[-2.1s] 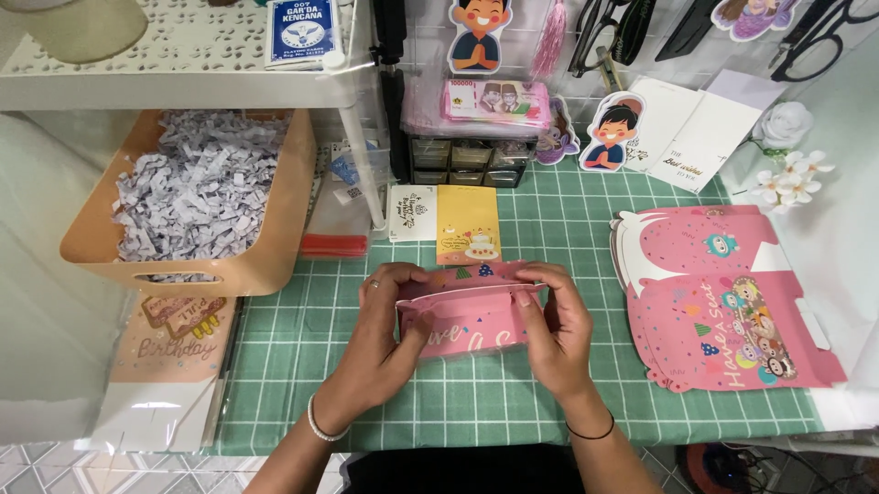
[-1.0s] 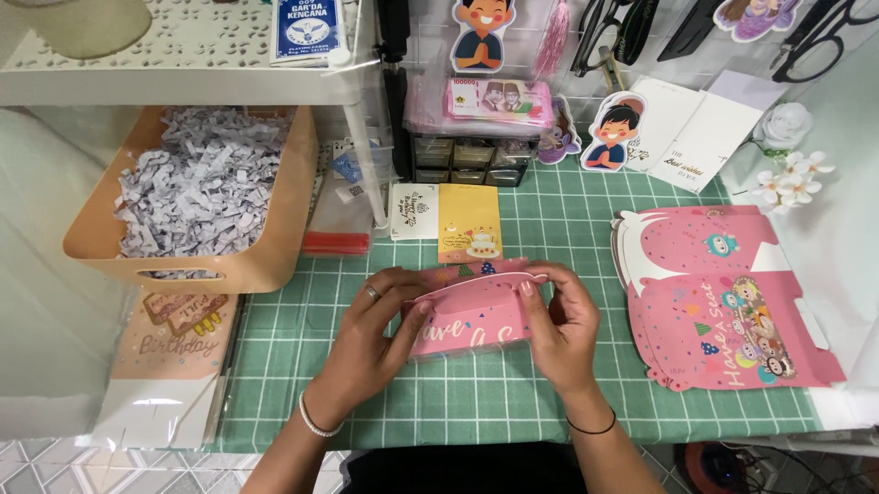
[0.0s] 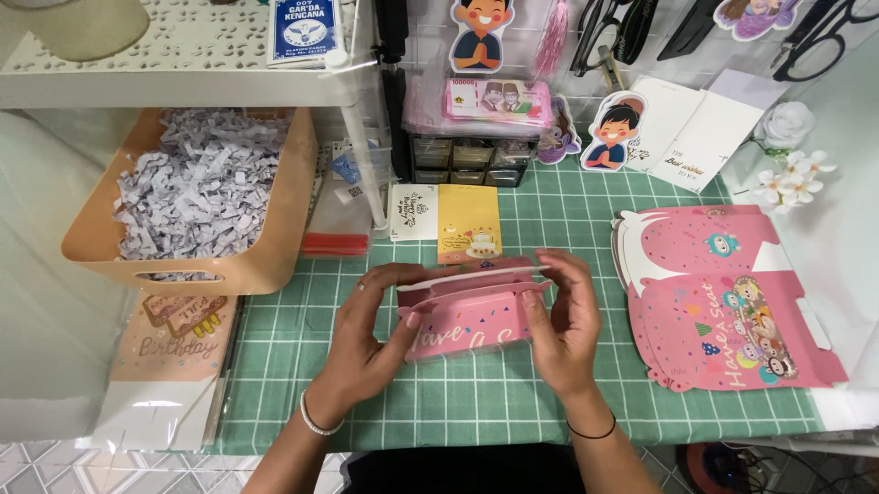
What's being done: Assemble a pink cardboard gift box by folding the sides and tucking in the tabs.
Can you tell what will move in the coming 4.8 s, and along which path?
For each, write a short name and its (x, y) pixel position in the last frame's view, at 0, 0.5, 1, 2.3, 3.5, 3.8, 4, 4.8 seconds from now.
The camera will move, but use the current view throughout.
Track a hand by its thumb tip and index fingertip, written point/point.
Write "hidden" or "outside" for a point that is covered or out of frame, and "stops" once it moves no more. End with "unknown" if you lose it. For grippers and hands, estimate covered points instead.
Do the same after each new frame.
left hand: (415, 310)/(419, 277) (390, 346)/(421, 272) (430, 346)/(443, 299) (444, 314)/(445, 310) (419, 314)/(437, 297) (422, 301)/(436, 287) stops
right hand: (531, 293)/(543, 260) (497, 329)/(538, 290) (501, 317)/(521, 292) (512, 292)/(519, 284) (520, 292)/(510, 282) (514, 290)/(510, 277) (511, 292)/(509, 268) (527, 288)/(514, 284)

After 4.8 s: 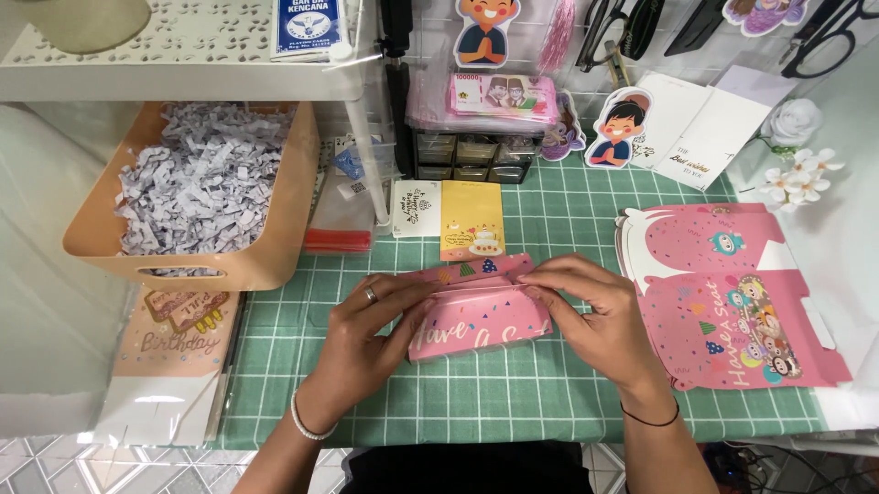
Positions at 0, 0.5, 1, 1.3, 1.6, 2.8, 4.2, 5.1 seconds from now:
left hand: (425, 303)/(441, 288) (419, 303)/(436, 299) (427, 299)/(443, 301) (421, 295)/(433, 293) (418, 281)/(433, 281) (405, 284)/(412, 276) (413, 287)/(422, 286) (413, 285)/(417, 293)

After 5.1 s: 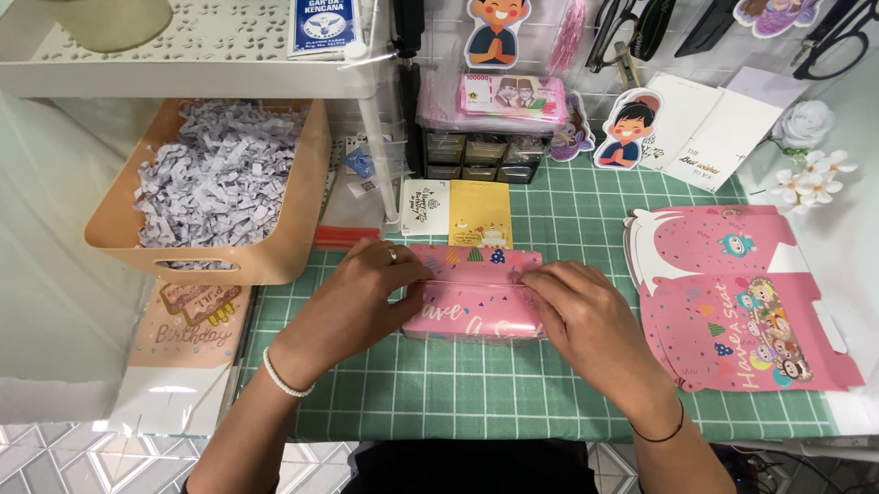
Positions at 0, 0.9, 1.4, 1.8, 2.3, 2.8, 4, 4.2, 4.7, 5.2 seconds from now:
pink cardboard gift box with handle: (474, 292) (474, 293) (474, 293) (474, 295) (474, 295) (473, 294) (461, 317) stops
left hand: (422, 282)/(425, 289) (422, 284)/(427, 289) (422, 288)/(435, 277) (422, 283)/(433, 277) (424, 281)/(431, 278) (425, 289)/(431, 281) (471, 399)/(423, 291) (442, 380)/(416, 299) (420, 350)/(430, 327) (403, 393)/(389, 304)
right hand: (536, 291)/(516, 288) (527, 290)/(517, 289) (534, 288)/(520, 275) (537, 284)/(524, 271) (536, 281)/(524, 274) (535, 284)/(527, 280) (490, 437)/(504, 336) (487, 426)/(491, 349) (485, 332)/(520, 264) (516, 318)/(540, 269)

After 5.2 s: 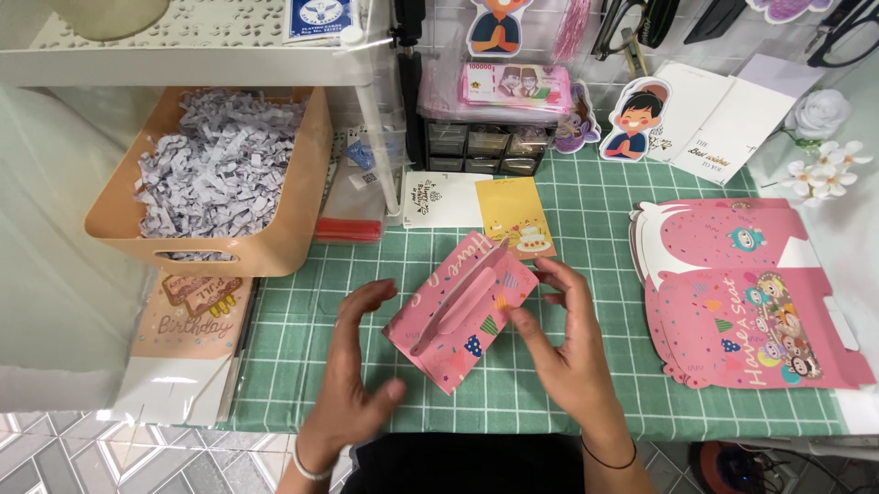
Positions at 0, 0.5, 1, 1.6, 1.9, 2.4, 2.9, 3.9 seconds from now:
pink cardboard gift box with handle: (460, 312) (460, 317) (469, 330) (473, 324) stops
left hand: (399, 385)/(386, 295) (432, 389)/(352, 292) (410, 368)/(384, 288) (427, 355)/(405, 273) (404, 313)/(408, 301) (417, 312)/(417, 292) (423, 314)/(427, 306) (429, 315)/(438, 303)
right hand: (515, 311)/(540, 261) (528, 340)/(552, 284) (519, 377)/(548, 282) (510, 374)/(548, 279) (506, 388)/(543, 277) (521, 313)/(514, 303) (537, 311)/(515, 300) (536, 309)/(519, 298)

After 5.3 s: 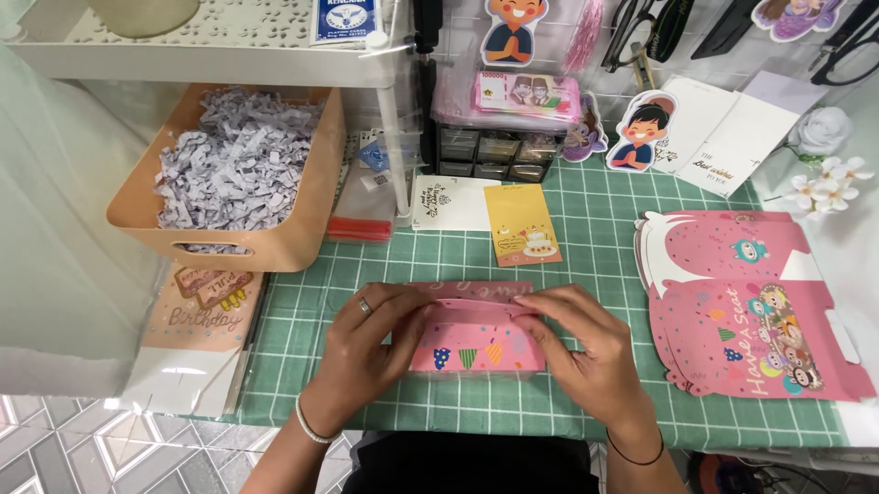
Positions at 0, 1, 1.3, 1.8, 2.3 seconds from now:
left hand: (423, 310)/(427, 299) (422, 319)/(441, 312) (406, 324)/(425, 317) (413, 325)/(423, 321) (413, 306)/(421, 300)
right hand: (521, 321)/(517, 298) (529, 321)/(524, 310) (534, 316)/(526, 301) (537, 308)/(531, 304) (537, 303)/(542, 283)

